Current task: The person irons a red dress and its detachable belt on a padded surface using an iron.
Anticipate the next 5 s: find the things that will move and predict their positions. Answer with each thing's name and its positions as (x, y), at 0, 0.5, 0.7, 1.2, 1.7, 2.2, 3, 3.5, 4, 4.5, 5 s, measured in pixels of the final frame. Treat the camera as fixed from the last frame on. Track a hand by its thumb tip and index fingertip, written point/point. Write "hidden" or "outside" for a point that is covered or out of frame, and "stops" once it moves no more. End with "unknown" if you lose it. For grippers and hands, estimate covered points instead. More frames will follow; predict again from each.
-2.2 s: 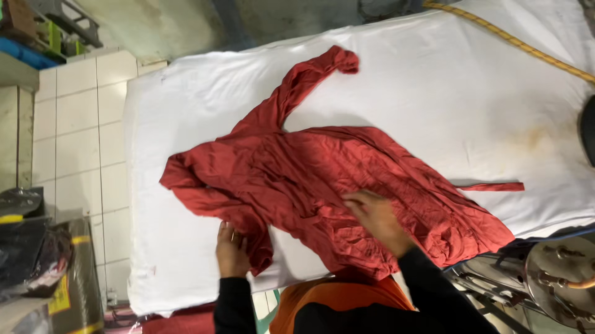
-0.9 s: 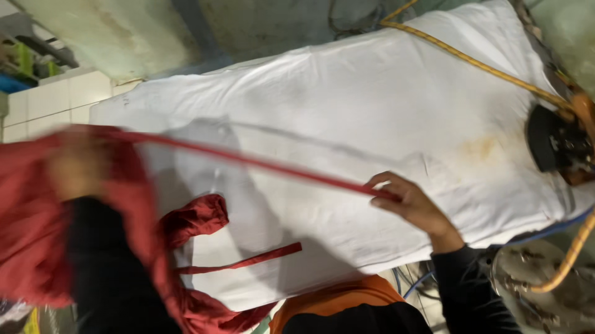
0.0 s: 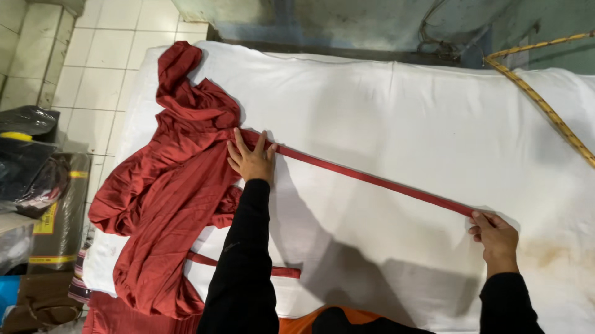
red dress with waist ties: (172, 190) (188, 164) (200, 165) (213, 167) (189, 166) (191, 171) (197, 168) (196, 163) stops
black steam iron with wooden handle: outside outside outside outside outside outside outside outside outside outside (586, 260)
left hand: (278, 153)/(266, 140) (331, 170)/(317, 147) (401, 195)/(400, 187) (441, 213)/(439, 211) (435, 208)/(429, 203) (403, 195)/(392, 194) (404, 207)/(410, 201) (440, 241)/(445, 206) (453, 250)/(458, 208) (456, 252)/(465, 211) (451, 251)/(455, 210)
right hand: (475, 217)/(474, 219) (479, 220)/(484, 222) (480, 220)/(481, 220) (486, 221)/(486, 218) (449, 227)/(473, 205) (448, 228)/(473, 206) (446, 227)/(471, 205) (451, 226)/(475, 205) (483, 235)/(508, 218) outside outside

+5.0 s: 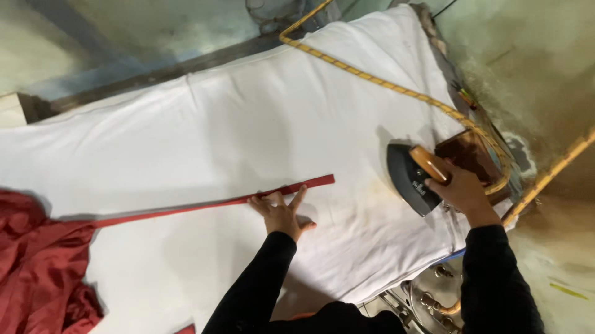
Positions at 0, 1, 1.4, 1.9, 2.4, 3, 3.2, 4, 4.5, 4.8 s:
red dress with waist ties: (37, 274) (37, 274) (37, 274) (37, 274) (37, 274) (37, 274) (37, 274) (37, 274) outside outside
black steam iron with wooden handle: (420, 176) (314, 198) (306, 198) (322, 190) stops
left hand: (317, 230)/(305, 192) (226, 213)/(216, 201) (215, 214)/(204, 205) (263, 218)/(253, 200) (289, 240)/(270, 203) (288, 247)/(275, 201) (293, 249)/(279, 202) (290, 246)/(268, 203) (155, 220)/(146, 212) (156, 222)/(149, 226)
right hand: (424, 185)/(434, 170) (321, 208)/(317, 196) (309, 212)/(301, 193) (313, 203)/(316, 178) (370, 178)/(367, 162) (417, 330)/(424, 324) outside/(439, 329) (339, 274)/(333, 274) (260, 219)/(253, 201) (236, 223)/(229, 205)

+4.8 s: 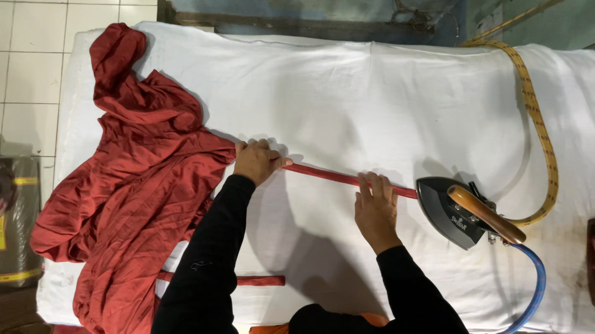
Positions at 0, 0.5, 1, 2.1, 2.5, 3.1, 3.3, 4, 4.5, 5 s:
left hand: (291, 168)/(277, 169) (328, 180)/(324, 176) (326, 177)/(322, 176) (268, 161)/(260, 160) (266, 167)/(261, 162) (298, 170)/(276, 155) (302, 164)/(276, 149) (308, 177)/(308, 174) (336, 221)/(335, 178) (339, 226)/(333, 177)
right hand: (361, 203)/(363, 183) (361, 188)/(354, 181) (340, 199)/(344, 175) (324, 212)/(337, 179) (324, 212)/(337, 179) (325, 212)/(338, 179) (325, 212)/(338, 180) (327, 213)/(341, 178) (429, 214)/(444, 194) (479, 225)/(470, 203)

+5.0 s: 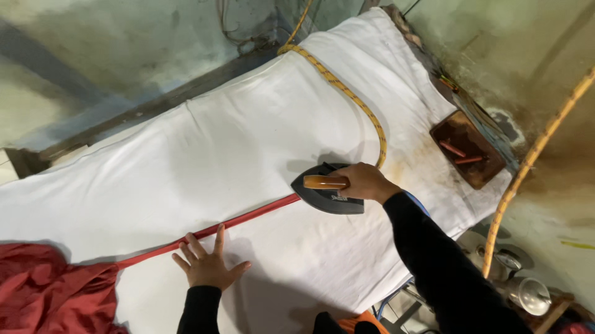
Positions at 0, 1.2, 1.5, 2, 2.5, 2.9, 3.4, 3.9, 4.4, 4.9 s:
red dress with waist ties: (51, 297) (51, 297) (51, 297) (51, 297) (51, 297) (51, 297) (51, 297) (51, 297) outside outside
black steam iron with wooden handle: (332, 187) (178, 247) (174, 248) (368, 181) (385, 171) (383, 165) (375, 161) (381, 158) (388, 156) (395, 154)
left hand: (251, 268)/(220, 230) (100, 276)/(83, 270) (76, 292)/(63, 276) (239, 249)/(212, 233) (258, 247)/(233, 232) (348, 203)/(354, 178) (373, 198)/(378, 170) outside outside outside
right hand: (342, 198)/(329, 184) (168, 265)/(167, 249) (160, 257)/(170, 254) (368, 192)/(379, 186) (399, 159)/(404, 149) (409, 154)/(413, 142) (391, 160)/(396, 147) unknown

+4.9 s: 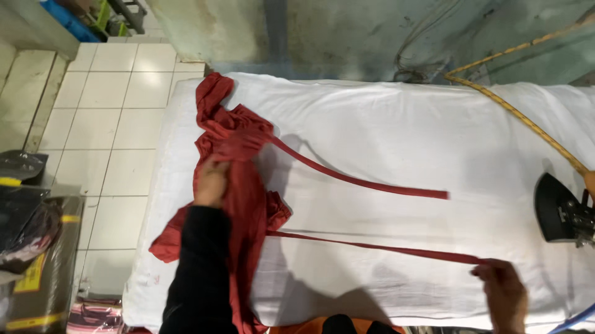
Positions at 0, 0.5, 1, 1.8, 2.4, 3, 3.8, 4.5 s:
red dress with waist ties: (232, 190) (235, 210) (211, 199) (233, 219) (265, 205) (298, 200) (298, 203) (184, 232)
left hand: (232, 166)/(235, 158) (195, 188)/(155, 172) (239, 183)/(234, 181) (327, 204)/(304, 190) (380, 205)/(376, 189) (464, 224)/(461, 211) (468, 216)/(452, 217) (476, 217)/(473, 214)
right hand: (481, 272)/(485, 269) (521, 255)/(522, 252) (501, 275)/(498, 265) (493, 229)/(486, 214) (516, 224)/(508, 220) (507, 221)/(512, 220) (514, 217)/(519, 208) (476, 237)/(495, 211)

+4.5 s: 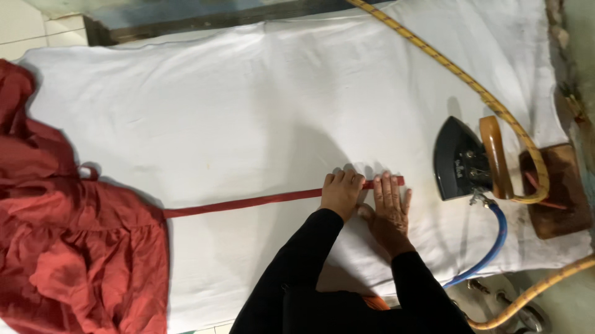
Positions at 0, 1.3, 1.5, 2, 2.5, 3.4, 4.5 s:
black steam iron with wooden handle: (467, 161) (467, 161) (467, 161) (467, 160) (419, 202) (325, 203) (283, 207)
left hand: (361, 192)/(357, 189) (363, 213)/(368, 196) (362, 213)/(365, 193) (357, 211)/(363, 192) (355, 208)/(364, 192) (203, 214)/(196, 205) (164, 228)/(158, 215)
right hand: (361, 214)/(379, 184) (367, 216)/(381, 183) (376, 211)/(388, 180) (473, 172)/(501, 148) (433, 218)/(435, 201) (333, 223)/(327, 203) (283, 222)/(285, 205)

